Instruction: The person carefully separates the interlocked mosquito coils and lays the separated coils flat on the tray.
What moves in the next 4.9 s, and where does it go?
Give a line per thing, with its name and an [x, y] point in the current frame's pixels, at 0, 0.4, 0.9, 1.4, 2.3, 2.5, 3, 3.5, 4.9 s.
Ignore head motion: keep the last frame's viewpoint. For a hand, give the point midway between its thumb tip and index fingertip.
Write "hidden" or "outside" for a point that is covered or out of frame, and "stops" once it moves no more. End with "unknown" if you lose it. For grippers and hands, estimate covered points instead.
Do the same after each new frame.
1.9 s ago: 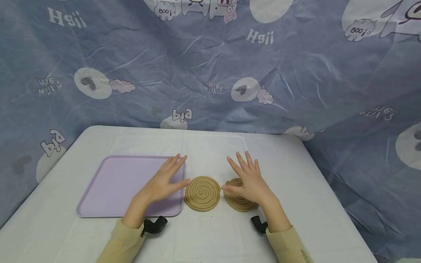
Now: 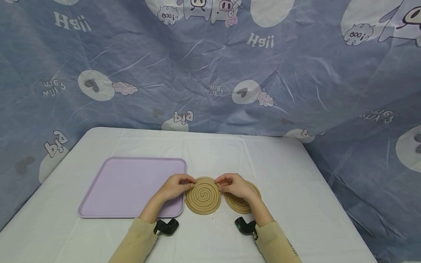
tan spiral mosquito coil: [203, 195] [203, 196] [203, 188] [204, 185] [206, 176] [207, 175] [209, 173] [208, 176] [211, 172]
tan spiral mosquito coil: [204, 195] [204, 196] [203, 188] [205, 185] [207, 176] [207, 175] [209, 173] [209, 176] [212, 172]
left hand: [199, 184] [198, 186] [196, 175] [198, 172] [210, 170] [211, 170] [212, 168] stops
right hand: [222, 185] [221, 184] [222, 177] [222, 176] [216, 172] [213, 172] [215, 170] stops

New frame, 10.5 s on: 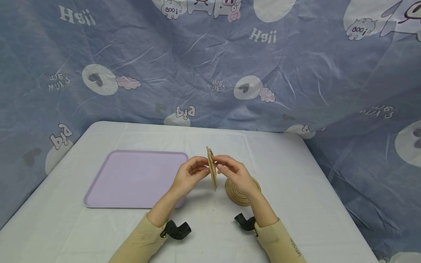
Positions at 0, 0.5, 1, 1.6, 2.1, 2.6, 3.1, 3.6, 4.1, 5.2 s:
tan spiral mosquito coil: [213, 168] [217, 173] [215, 173] [215, 172] [215, 172] [215, 174] [216, 173] [216, 174] [219, 175] [215, 174]

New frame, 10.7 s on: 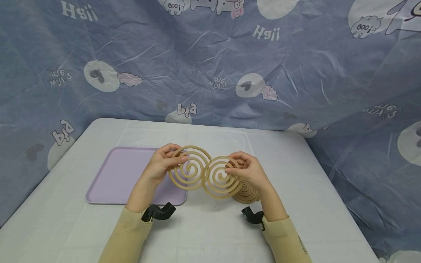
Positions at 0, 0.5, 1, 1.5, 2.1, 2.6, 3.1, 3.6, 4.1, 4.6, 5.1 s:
tan spiral mosquito coil: [190, 167] [190, 167] [188, 162] [183, 155] [183, 155] [178, 153] [168, 151] [146, 145] [134, 149] [132, 157] [132, 157]
tan spiral mosquito coil: [222, 177] [223, 177] [221, 170] [223, 165] [218, 160] [218, 165] [217, 153] [200, 147] [180, 151] [173, 159] [169, 160]
left hand: [189, 154] [185, 156] [183, 150] [175, 145] [175, 145] [170, 143] [158, 141] [136, 139] [124, 147] [124, 154] [124, 156]
right hand: [231, 166] [233, 160] [237, 157] [242, 152] [239, 155] [239, 158] [239, 159] [220, 151] [199, 151] [189, 157] [187, 158]

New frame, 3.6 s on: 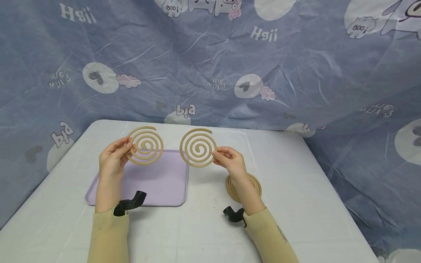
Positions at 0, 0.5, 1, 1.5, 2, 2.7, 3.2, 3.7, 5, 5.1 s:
tan spiral mosquito coil: [145, 146] [133, 150] [131, 158] stops
tan spiral mosquito coil: [199, 148] [179, 152] [172, 160] [168, 161] stops
interlocked tan mosquito coil disc: [243, 188] [243, 188] [243, 188] [243, 188] [243, 188] [243, 188] [243, 188] [243, 188] [229, 174] [227, 173]
left hand: [134, 140] [123, 148] [124, 155] [123, 157] [120, 156] [143, 139] [199, 153] [225, 176] [213, 170] [211, 169]
right hand: [219, 151] [198, 152] [188, 157] [186, 159] [187, 159] [228, 155] [248, 158] [254, 163] [246, 162] [245, 161]

